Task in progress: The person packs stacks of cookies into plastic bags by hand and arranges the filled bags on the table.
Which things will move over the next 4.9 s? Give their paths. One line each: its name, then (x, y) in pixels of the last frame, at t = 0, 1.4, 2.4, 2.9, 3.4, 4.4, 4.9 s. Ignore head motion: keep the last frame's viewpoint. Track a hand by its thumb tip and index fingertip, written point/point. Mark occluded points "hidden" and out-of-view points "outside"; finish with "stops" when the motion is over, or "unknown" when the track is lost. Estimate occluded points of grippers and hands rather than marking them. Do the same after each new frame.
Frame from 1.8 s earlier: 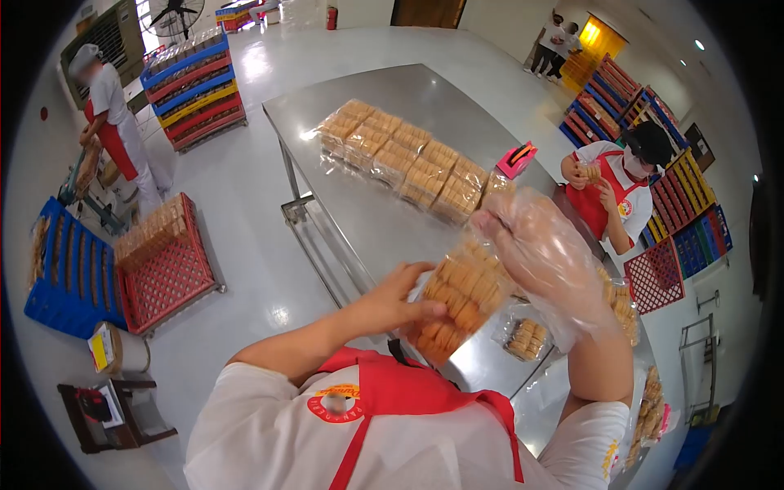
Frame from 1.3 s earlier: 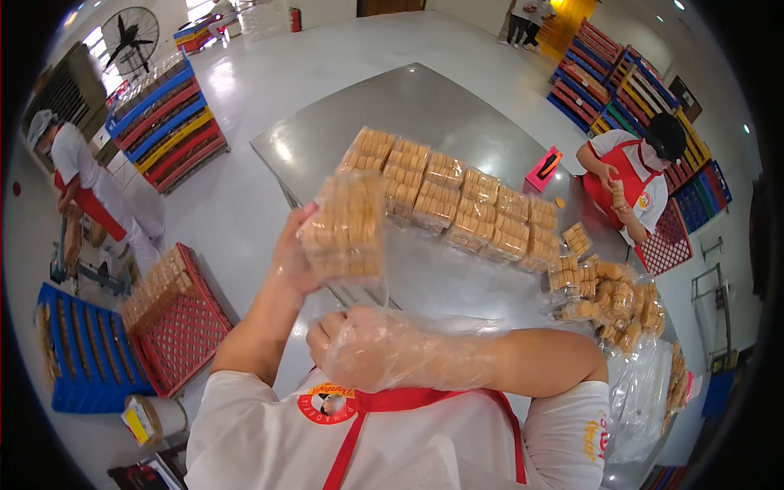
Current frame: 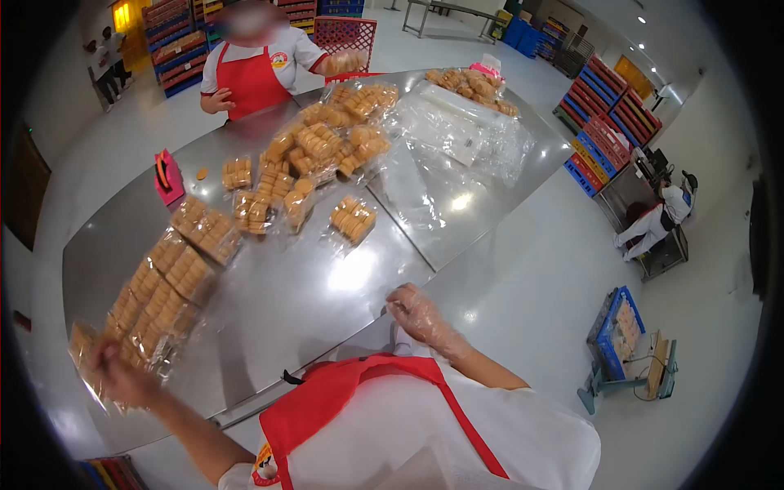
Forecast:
clear plastic bag: (407, 196) (415, 168) (441, 188) (396, 148) (300, 295) (315, 301) (328, 293)
left hand: (107, 348)/(103, 340) (411, 187)/(409, 186) (460, 248)/(458, 240) (382, 268)/(378, 265) (274, 309)/(274, 319) (310, 341)/(312, 344) (294, 348)/(301, 322)
right hand: (391, 306)/(390, 300) (446, 204)/(444, 208) (452, 163)/(450, 164) (408, 119)/(410, 114) (293, 316)/(299, 319) (311, 326)/(314, 324) (331, 284)/(335, 292)

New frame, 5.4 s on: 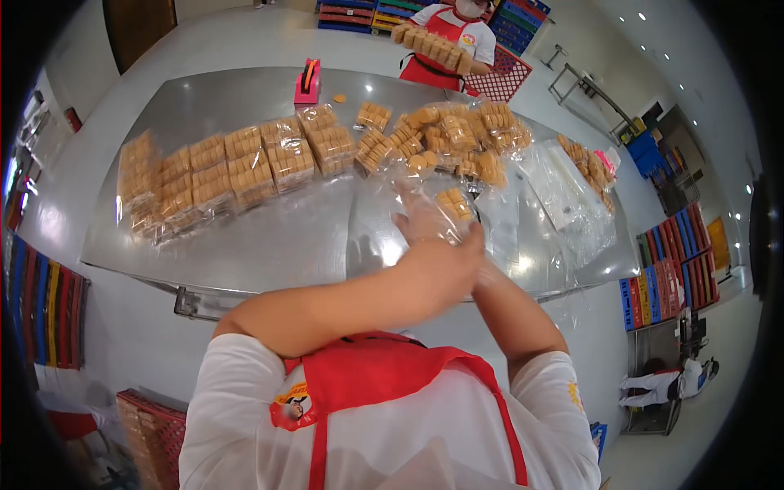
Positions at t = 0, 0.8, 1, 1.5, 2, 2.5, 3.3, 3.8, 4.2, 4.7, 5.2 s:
clear plastic bag: (429, 214) (365, 249) (403, 266) (379, 266) (410, 290) (357, 241) (379, 216) (393, 210) stops
small pack of cookies: (454, 206) (454, 206) (454, 206) (454, 206) (454, 206) (454, 206) (495, 241) (487, 257) (459, 292) (454, 293) (443, 298)
left hand: (448, 277)/(472, 242) (312, 194)/(314, 203) (365, 224)/(367, 234) (331, 216)/(333, 225) (383, 260)/(386, 263) (300, 209)/(300, 206) (373, 245)/(363, 240) (499, 241)/(483, 221) (451, 260)/(448, 262) (445, 264)/(442, 265) (430, 267)/(428, 273)
right hand: (397, 219)/(397, 188) (427, 319)/(418, 243) (412, 315)/(403, 254) (442, 328)/(433, 268) (405, 310)/(394, 271) (478, 227)/(472, 198) (512, 222)/(500, 211) (518, 239)/(503, 218) (477, 256)/(470, 259) (473, 250)/(464, 263) (459, 259)/(446, 269)

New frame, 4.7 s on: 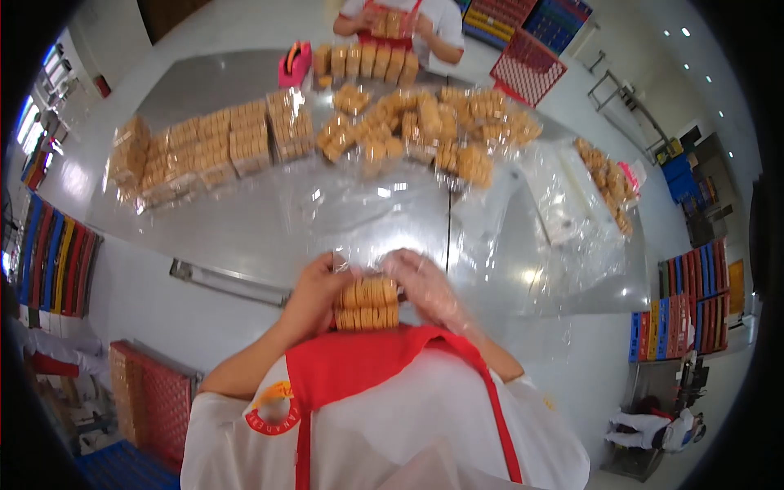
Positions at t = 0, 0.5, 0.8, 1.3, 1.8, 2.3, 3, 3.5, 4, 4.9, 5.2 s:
clear plastic bag: (368, 202) (368, 202) (368, 202) (368, 202) (368, 202) (392, 184) (312, 203) (294, 204) (317, 187) hidden hidden
small pack of cookies: (366, 303) (349, 307) (340, 303) (333, 297) (383, 261) (486, 307) (472, 238) (440, 248) (489, 227) (604, 262) (593, 245)
left hand: (352, 269)/(350, 270) (334, 269)/(332, 275) (324, 276)/(315, 272) (315, 276)/(324, 272) (370, 241)/(383, 259) (443, 180)/(436, 177) (367, 217)/(365, 212) (342, 231)/(337, 222) (367, 199)/(354, 176) (529, 245)/(565, 194) (527, 242)/(566, 191)
right hand: (387, 258)/(381, 271) (363, 267)/(358, 274) (354, 271)/(347, 270) (352, 263)/(338, 270) (459, 262)/(397, 221) (503, 308)/(498, 284) (485, 264)/(485, 197) (448, 265)/(448, 216) (497, 258)/(501, 183) (611, 339)/(645, 208) (599, 306)/(645, 203)

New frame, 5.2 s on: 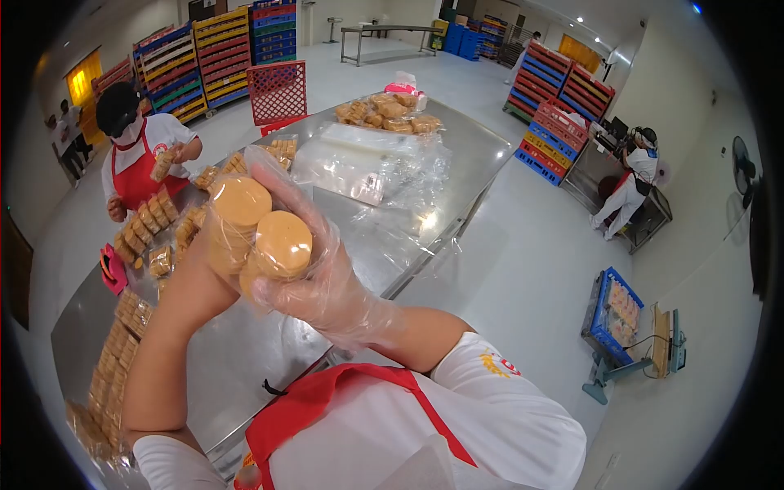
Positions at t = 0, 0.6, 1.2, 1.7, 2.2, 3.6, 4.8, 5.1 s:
clear plastic bag: hidden (205, 207) (236, 229) (174, 275) (265, 308) (259, 318) stops
small pack of cookies: (257, 239) (288, 262) (218, 203) (163, 294) (240, 297) (249, 306) stops
small pack of cookies: (202, 285) (202, 285) (202, 285) (202, 285) (202, 285) (202, 285) (266, 386) (264, 382)
left hand: (264, 267)/(256, 208) (239, 263)/(249, 212) (318, 344)/(339, 302) (114, 288)/(120, 248) (264, 335)/(284, 326) (200, 315)/(193, 315) (225, 376)/(228, 373) (227, 373)/(225, 371)
right hand: (250, 291)/(261, 167) (275, 270)/(260, 228) (211, 213)/(204, 181) (167, 315)/(118, 274) (234, 310)/(214, 296) (383, 324)/(373, 322) (239, 357)/(235, 358) (241, 352)/(241, 357)

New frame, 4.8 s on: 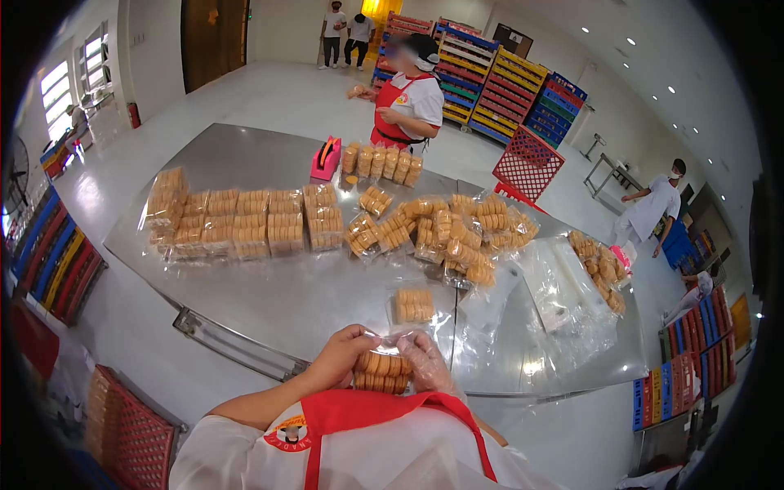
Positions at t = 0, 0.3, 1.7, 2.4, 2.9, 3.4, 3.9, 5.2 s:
clear plastic bag: (413, 316) (413, 316) (413, 316) (413, 316) (413, 316) (425, 332) (420, 334) (430, 327)
small pack of cookies: (382, 371) (388, 368) (386, 355) (403, 376) (404, 372) (505, 353) (518, 399) (496, 351)
left hand: (377, 339)/(378, 339) (381, 339)/(379, 336) (374, 313)/(363, 319) (384, 349)/(393, 356) (388, 389)/(382, 359) (460, 343)/(451, 353) (434, 394)/(451, 389) (470, 360)/(488, 335)
right hand: (404, 341)/(397, 337) (412, 341)/(404, 342) (400, 317)/(400, 318) (412, 373)/(411, 368) (426, 362)/(407, 367) (517, 357)/(510, 327) (511, 409)/(517, 388) (476, 349)/(477, 336)

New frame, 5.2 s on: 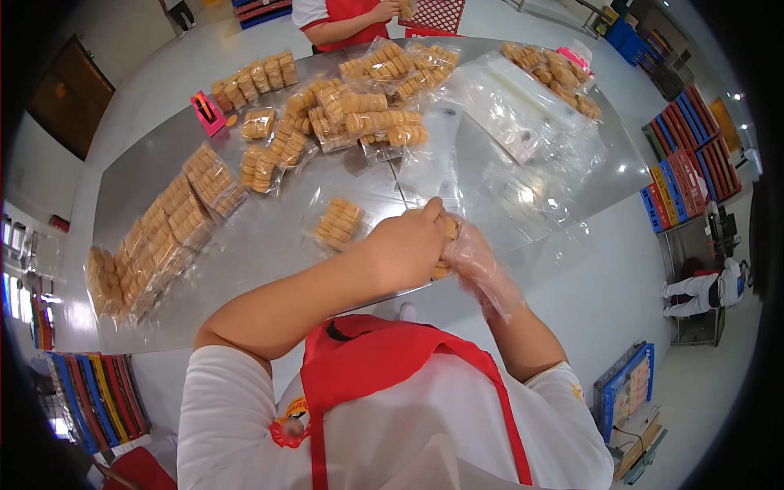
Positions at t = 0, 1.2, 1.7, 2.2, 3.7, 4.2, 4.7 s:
clear plastic bag: (368, 230) (369, 252) (340, 249) (326, 237) (319, 220) stops
small pack of cookies: (443, 243) (340, 231) (317, 229) (307, 211) (302, 185) stops
small pack of cookies: (408, 132) (408, 132) (408, 132) (408, 132) (409, 127) (369, 255) (364, 301)
left hand: (422, 257)/(434, 214) (434, 323)/(455, 288) (331, 288)/(325, 260) (310, 232)/(291, 222) (301, 274)/(298, 268) (381, 280)/(350, 215) (334, 271)/(330, 268)
right hand: (424, 241)/(423, 218) (371, 230)/(363, 235) (344, 273)/(344, 268) (312, 242)/(310, 235) (421, 151)/(421, 145) (381, 228)/(384, 215) (361, 256)/(360, 255)

